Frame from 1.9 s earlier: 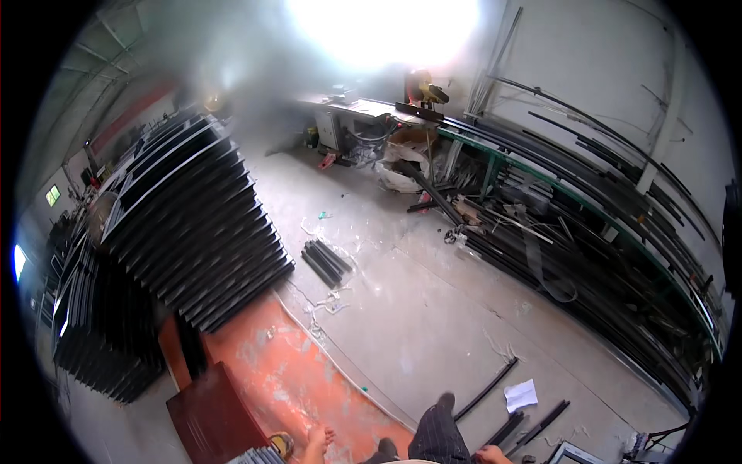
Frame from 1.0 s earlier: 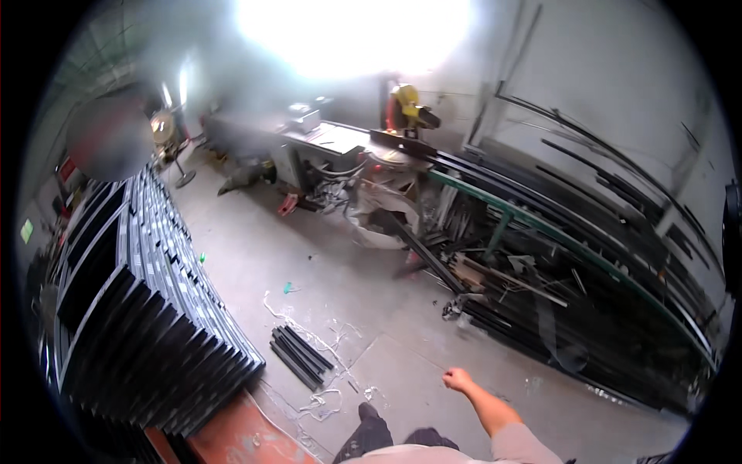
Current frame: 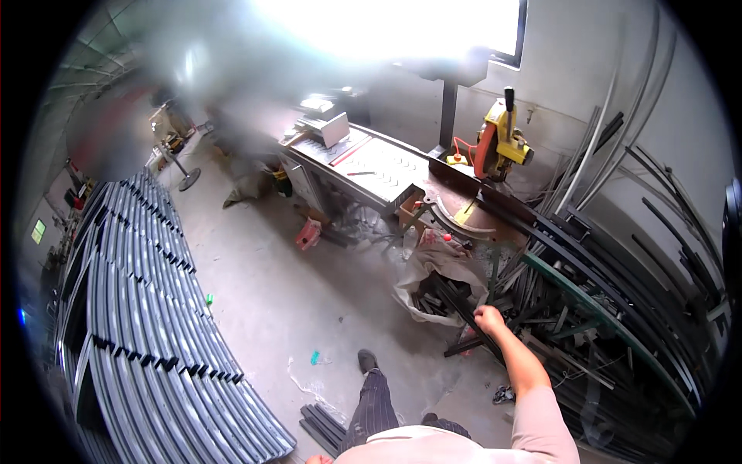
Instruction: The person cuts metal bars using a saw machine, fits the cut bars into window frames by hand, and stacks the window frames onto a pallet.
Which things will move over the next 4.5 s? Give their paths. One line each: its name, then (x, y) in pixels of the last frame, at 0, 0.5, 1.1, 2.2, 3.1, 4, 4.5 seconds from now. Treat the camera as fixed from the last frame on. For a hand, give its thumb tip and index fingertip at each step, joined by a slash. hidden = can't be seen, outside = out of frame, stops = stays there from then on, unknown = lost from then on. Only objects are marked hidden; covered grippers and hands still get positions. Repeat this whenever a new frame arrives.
yellow chop saw head with lever handle: (499, 137) (499, 137) (499, 137) (499, 137) (499, 137) (501, 142) (489, 195)
dark gray metal bar: hidden hidden (520, 216) (395, 174) (407, 178) (412, 175) (403, 170)
left hand: (321, 456)/(321, 459) (275, 303)/(277, 305) (355, 209)/(356, 212) (361, 154)/(363, 151) (391, 175)/(395, 166) (412, 180)/(416, 172) (413, 181)/(418, 173)
right hand: (476, 319)/(475, 314) (483, 238)/(485, 231) (488, 209)/(488, 206) (452, 207)/(446, 213) (449, 202)/(445, 206) (502, 124)/(515, 125) (456, 225)/(469, 230)

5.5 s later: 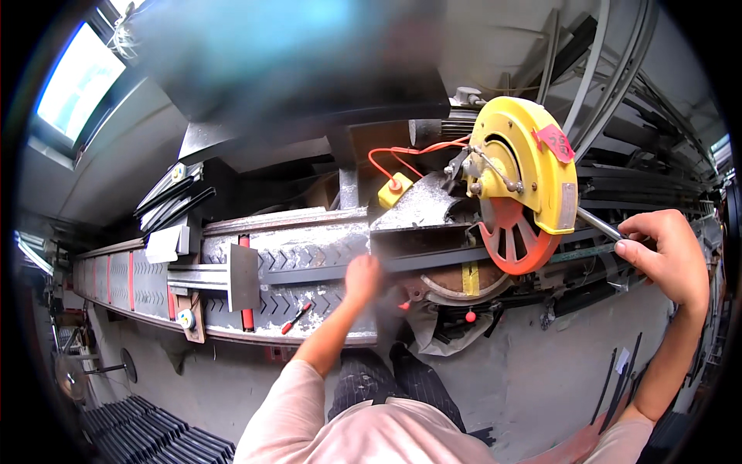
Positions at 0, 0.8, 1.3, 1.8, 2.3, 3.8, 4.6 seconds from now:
dark gray metal bar: (377, 267) (481, 270) (487, 275) (488, 275) hidden (490, 275) (490, 275)
left hand: (379, 274)/(373, 264) (420, 280)/(417, 276) (435, 282)/(433, 278) (433, 284)/(432, 279) unknown
right hand: (625, 247)/(628, 242) (628, 234)/(634, 222) (627, 228)/(634, 216) (626, 226)/(634, 215) (628, 223)/(635, 211) (636, 212)/(643, 212) (639, 212)/(649, 207)

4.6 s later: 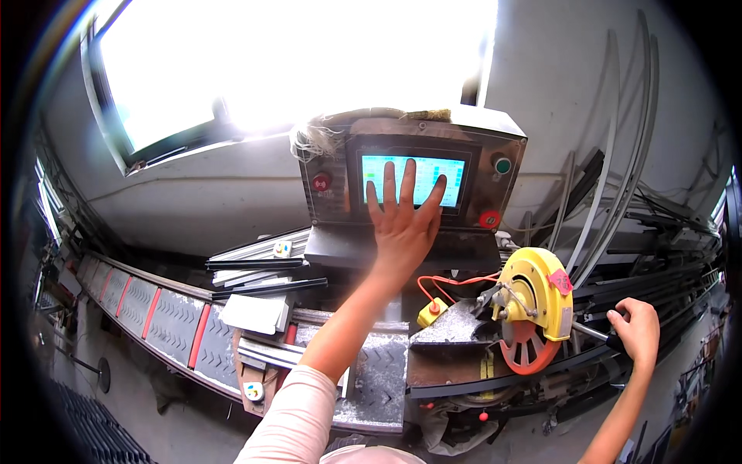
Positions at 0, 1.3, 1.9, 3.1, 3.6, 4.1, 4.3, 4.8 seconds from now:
dark gray metal bar: (499, 383) (499, 383) (499, 383) (467, 365) (377, 360) (370, 351) (371, 352) (384, 352)
left hand: (434, 211)/(443, 181) (438, 207)/(429, 179) (422, 232)/(413, 212) (395, 364)/(394, 363) (366, 365)/(362, 353) (358, 359)/(350, 349) (349, 359)/(344, 346) (403, 362)/(398, 350)
right hand: (613, 317)/(621, 312) (617, 307)/(618, 308) (598, 317)/(604, 312) (622, 313)/(624, 305) unknown

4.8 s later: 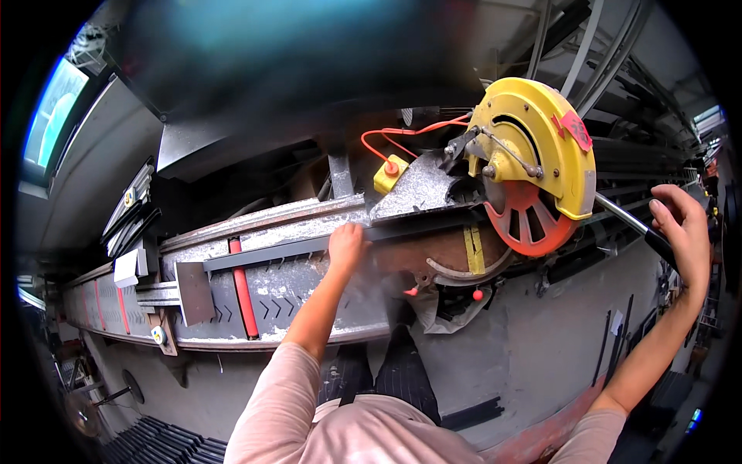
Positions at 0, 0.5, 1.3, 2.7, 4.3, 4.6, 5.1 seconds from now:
yellow chop saw head with lever handle: (533, 157) (526, 197) (482, 205) (469, 195) (543, 151) (534, 154) (526, 157)
dark gray metal bar: (342, 240) (346, 239) (338, 242) (326, 239) (320, 327) (344, 328) (344, 328)
dark gray metal bar: hidden hidden (580, 209) (580, 209) hidden hidden (553, 209)
left hand: (369, 244)/(359, 231) (366, 244)/(357, 235) (357, 243)/(348, 232) (352, 241)/(345, 228) (362, 322)/(361, 317) (394, 302)/(391, 283) (471, 233)/(471, 225)
right hand: (655, 203)/(656, 197) (575, 317)/(580, 311) (526, 326)/(534, 325) (509, 322)/(520, 321) unknown

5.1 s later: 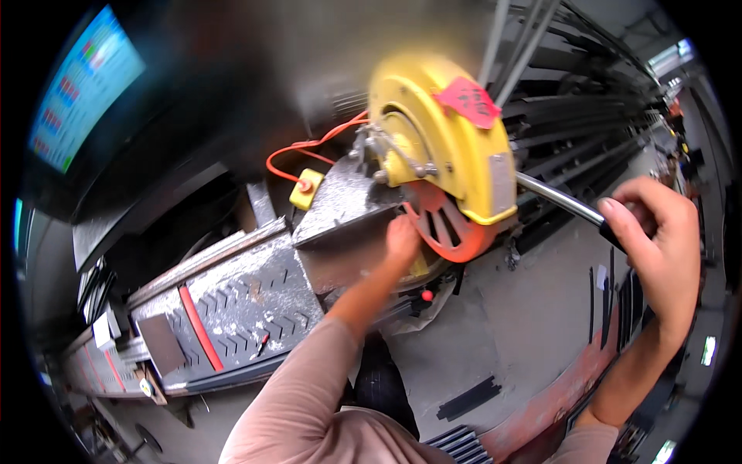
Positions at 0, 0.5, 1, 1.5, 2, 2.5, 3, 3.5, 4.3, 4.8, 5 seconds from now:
yellow chop saw head with lever handle: (443, 145) (438, 144) (436, 139) (438, 136) (437, 140) (432, 166) (434, 194) (452, 189) (450, 189) (422, 202) (412, 201)
dark gray metal bar: (493, 191) (327, 272) (281, 274) (279, 279) (275, 275) (281, 277) (275, 280) (267, 274) (264, 277) (282, 279) (284, 280)
left hand: (408, 232)/(407, 224) (282, 295)/(270, 284) (240, 297)/(228, 285) (282, 282)/(260, 261) (307, 260)/(293, 253) (304, 260)/(289, 252) (308, 259)/(293, 252) (311, 256)/(299, 252) (315, 256)/(300, 249) (306, 260)/(292, 253) (303, 261)/(289, 255)
right hand: (606, 204)/(621, 215) (602, 202)/(616, 204) (600, 200)/(618, 205) (601, 199)/(619, 204) (597, 207)/(612, 208) (551, 296)/(576, 284) (499, 332)/(512, 317) (496, 328)/(505, 317) (495, 326)/(503, 317) (484, 328)/(494, 320) (479, 328)/(489, 320)

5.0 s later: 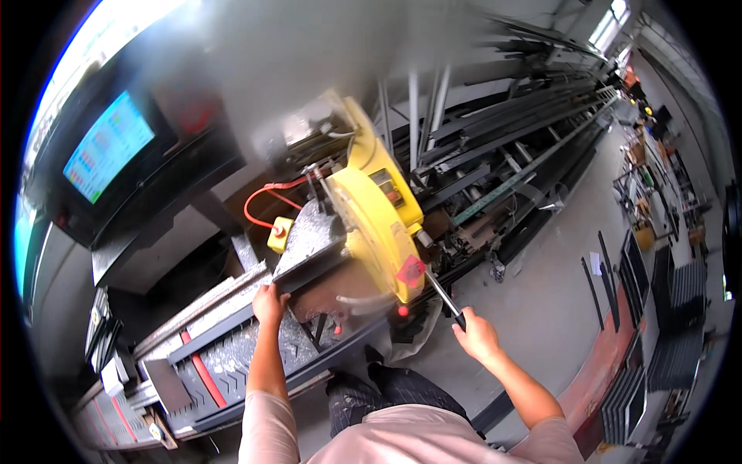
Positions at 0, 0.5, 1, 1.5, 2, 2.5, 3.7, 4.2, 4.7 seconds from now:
yellow chop saw head with lever handle: (377, 230) (369, 224) (367, 228) (366, 227) (362, 183) (344, 174) (337, 167) (342, 169) (345, 174)
dark gray metal bar: (304, 376) (304, 376) (304, 376) (304, 376) (304, 376) (304, 376) (294, 379) (316, 398) (343, 420)
dark gray metal bar: (264, 304) (258, 306) (259, 304) (257, 305) (262, 305) (278, 335) (279, 374) (300, 394) (330, 417)
left hand: (287, 298)/(274, 293) (284, 296)/(271, 293) (284, 296)/(271, 291) (283, 295)/(270, 290) (288, 298)/(275, 292) (275, 345)/(270, 338) (291, 389)/(283, 371) (298, 419)/(310, 401) (317, 442)/(338, 418)
right hand: (455, 326)/(463, 316) (449, 326)/(459, 317) (445, 326)/(455, 319) (440, 326)/(450, 319) (469, 244)/(480, 227) (460, 153)/(479, 164) (475, 137)/(485, 146) (480, 136)/(489, 146) (482, 126)/(488, 131)

